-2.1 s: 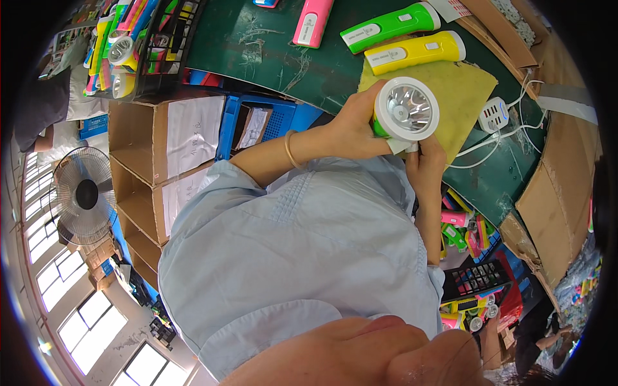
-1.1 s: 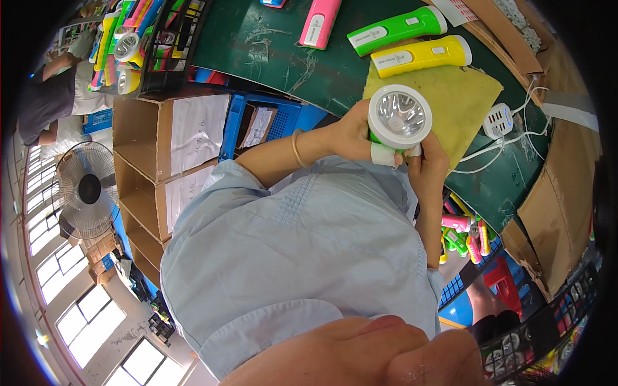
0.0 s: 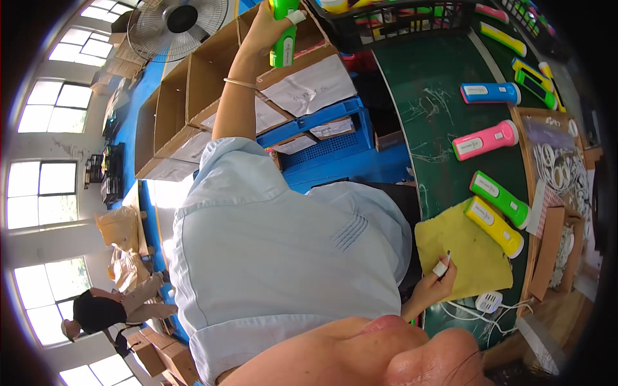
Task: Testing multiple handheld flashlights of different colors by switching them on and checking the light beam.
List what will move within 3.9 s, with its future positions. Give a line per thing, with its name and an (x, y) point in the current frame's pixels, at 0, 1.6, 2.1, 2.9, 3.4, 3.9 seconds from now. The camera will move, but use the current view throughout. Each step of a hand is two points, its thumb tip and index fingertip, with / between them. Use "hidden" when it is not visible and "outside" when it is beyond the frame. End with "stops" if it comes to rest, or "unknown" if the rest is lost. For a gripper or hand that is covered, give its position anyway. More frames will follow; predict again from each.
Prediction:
yellow flashlight: hidden (537, 88) (553, 150) (489, 251) (481, 256) (474, 260)
left hand: (297, 13)/(291, 2) (526, 90)/(528, 79) (537, 129)/(535, 142) (506, 262)/(509, 257) (506, 254)/(503, 265) (498, 261)/(495, 267)
right hand: (446, 262)/(445, 257) (446, 267)/(452, 251) (482, 265)/(491, 257) (448, 263)/(454, 255) (450, 266)/(467, 264) (451, 265)/(462, 258)

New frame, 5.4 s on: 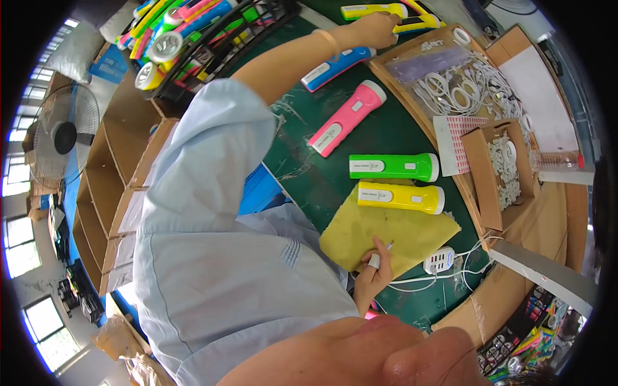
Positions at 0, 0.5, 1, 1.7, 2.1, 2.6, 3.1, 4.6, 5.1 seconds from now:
blue flashlight: hidden (458, 116) (377, 235) (368, 242) (368, 241) (369, 242) (370, 243) (400, 237) (399, 238)
white charging cable: (417, 281) (436, 281) (418, 285) (425, 277) (422, 273) (422, 272) (416, 283) (430, 281) (427, 281)
left hand: (390, 37)/(394, 26) (428, 121)/(423, 140) (393, 238)/(399, 224) (384, 242)/(382, 236) (383, 246)/(384, 239) (384, 248)/(386, 241) (383, 245)/(388, 238) (425, 226)/(421, 229) (425, 222)/(420, 232)
right hand: (375, 258)/(379, 239) (414, 258)/(419, 232) (365, 253)/(380, 238) (513, 209)/(514, 199) (498, 171)/(497, 163) (497, 169)/(495, 162) (472, 227)/(479, 213) (401, 267)/(412, 256) (397, 270)/(400, 257)

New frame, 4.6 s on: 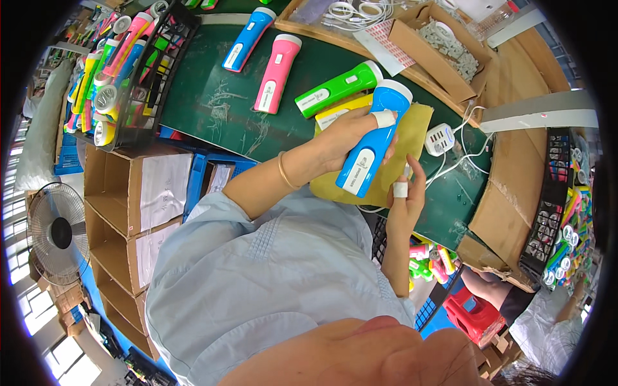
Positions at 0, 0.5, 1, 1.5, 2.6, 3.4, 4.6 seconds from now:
blue flashlight: (374, 139) (375, 142) (161, 155) hidden hidden hidden hidden
yellow and green flashlight: outside outside outside outside (436, 233) outside (379, 135)
white charging cable: (437, 176) (434, 177) (435, 185) (428, 177) (444, 174) (402, 207) (436, 176)
left hand: (391, 117)/(393, 125) (391, 116)/(395, 130) (145, 136)/(139, 134) (106, 199)/(93, 195) (362, 190)/(370, 170) unknown
right hand: (401, 176)/(406, 161) (398, 181)/(395, 168) (391, 173)/(387, 161) (382, 168)/(376, 156) (395, 172)/(406, 146) (422, 145)/(438, 115) (388, 186)/(384, 175)

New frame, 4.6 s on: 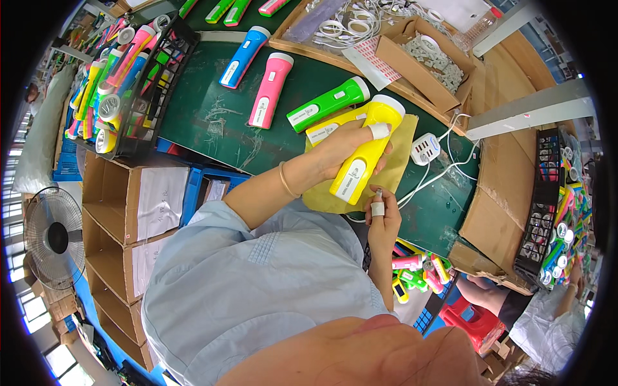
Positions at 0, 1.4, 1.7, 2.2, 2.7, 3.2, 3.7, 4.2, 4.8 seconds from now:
yellow and green flashlight: (367, 150) (363, 129) (344, 148) (355, 209) (359, 178) (359, 173) (363, 165) (344, 148) (364, 158)
white charging cable: (423, 185) (415, 184) (404, 197) (408, 192) (412, 192) (418, 187) (423, 183) (407, 193) (412, 192)
left hand: (385, 128)/(390, 134) (369, 115)/(380, 116) (337, 113)/(364, 125) (350, 219)/(368, 185) (357, 205)/(354, 156) (368, 190)/(366, 144) (368, 187)/(362, 147) (365, 153)/(356, 131) (361, 122)/(374, 123)
right hand: (376, 198)/(372, 187) (359, 205)/(355, 190) (346, 226)/(339, 218) (355, 201)/(357, 180) (366, 201)/(364, 197) (386, 189)/(381, 197) (376, 180)/(382, 188) (421, 201)/(422, 173) (357, 181)/(364, 171)

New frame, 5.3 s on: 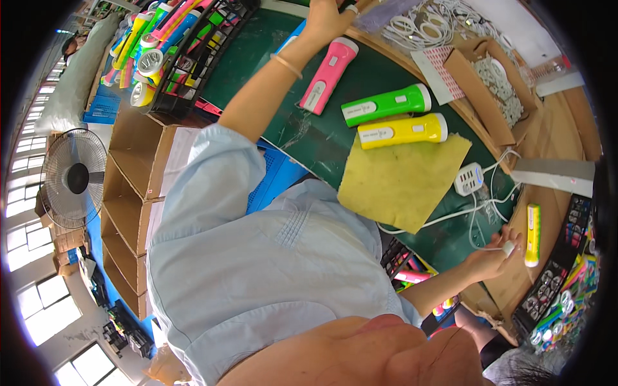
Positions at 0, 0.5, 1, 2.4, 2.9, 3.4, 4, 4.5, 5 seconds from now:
green and pink flashlight: hidden outside (429, 181) (417, 136) (433, 115) (422, 153) (407, 150) (387, 231) (403, 172)
white charging cable: (444, 218) (465, 210) (454, 216) (458, 214) (467, 210) (472, 209) (441, 221) stops
left hand: (347, 6)/outside outside (382, 200)/(406, 153) (438, 143)/(432, 120) (450, 124)/(435, 65) (446, 154)/(446, 154) (421, 123)/(439, 139) (385, 232)/(411, 213) (398, 208)/(404, 165)
right hand: (511, 243)/(519, 234) (428, 198)/(424, 186) (398, 193)/(397, 185) (425, 209)/(417, 198) (439, 199)/(434, 188) (430, 190)/(428, 178) (377, 229)/(370, 222) (377, 202)/(394, 180) (401, 211)/(402, 205)

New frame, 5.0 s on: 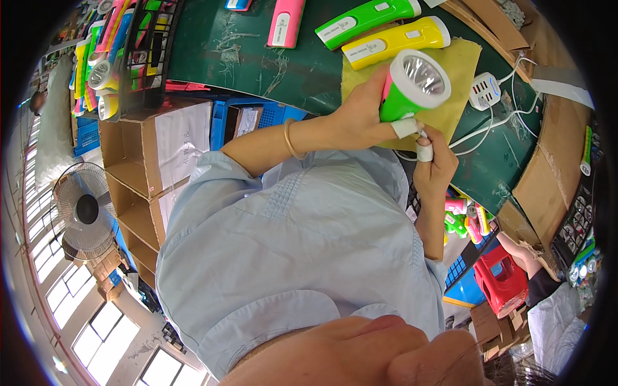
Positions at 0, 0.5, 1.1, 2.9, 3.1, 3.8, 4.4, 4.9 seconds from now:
green and pink flashlight: (411, 90) (409, 98) (420, 88) (551, 202) stops
green and yellow flashlight: hidden hidden hidden (424, 62) (468, 95) (423, 75) (407, 5) (405, 58)
white charging cable: (470, 136) (491, 128) (489, 130) (484, 131) (502, 124) (477, 137) (493, 125) (489, 130)
left hand: (416, 131)/(409, 79) (426, 126)/(421, 68) (431, 114)/(423, 62) (373, 17)/(393, 41) (402, 127)/(416, 111) (445, 50)/(452, 59) (426, 11)/outside (438, 38)/(437, 40)
right hand: (419, 134)/(419, 127) (444, 120)/(439, 128) (435, 109)/(438, 107) (446, 98)/(442, 81) (428, 129)/(429, 114) (418, 122)/(415, 113) (450, 109)/(441, 100) (429, 89)/(426, 79)

